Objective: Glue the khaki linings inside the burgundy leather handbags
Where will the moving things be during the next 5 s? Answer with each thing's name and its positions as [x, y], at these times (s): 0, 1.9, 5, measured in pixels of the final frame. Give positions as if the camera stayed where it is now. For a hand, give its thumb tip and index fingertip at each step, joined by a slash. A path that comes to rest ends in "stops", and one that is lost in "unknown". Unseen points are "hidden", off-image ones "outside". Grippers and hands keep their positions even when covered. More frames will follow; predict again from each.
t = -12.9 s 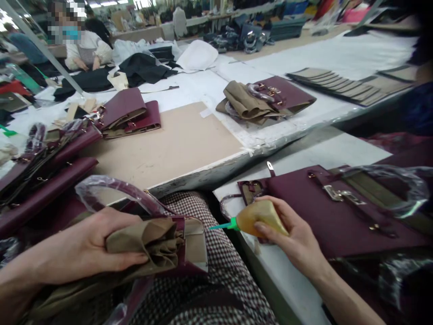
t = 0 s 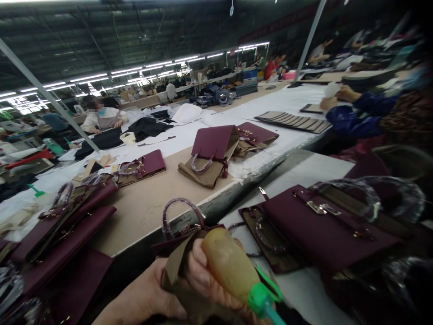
yellow glue bottle with green nozzle: [231, 266] [263, 251] hidden
burgundy handbag with khaki lining: [189, 275] [165, 282] hidden
left hand: outside/[196, 292] [131, 245]/[134, 239] unknown
right hand: [235, 230]/[205, 259] [269, 242]/[248, 242] unknown

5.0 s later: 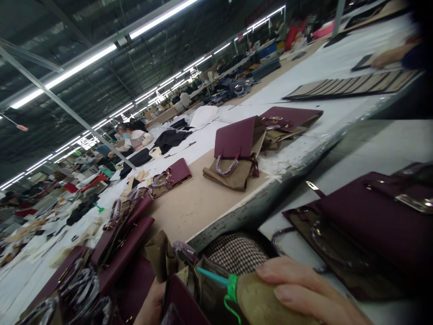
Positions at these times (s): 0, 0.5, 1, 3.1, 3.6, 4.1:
yellow glue bottle with green nozzle: hidden hidden hidden [284, 274] [302, 304] [309, 321]
burgundy handbag with khaki lining: hidden hidden [187, 300] hidden [212, 318] [212, 324]

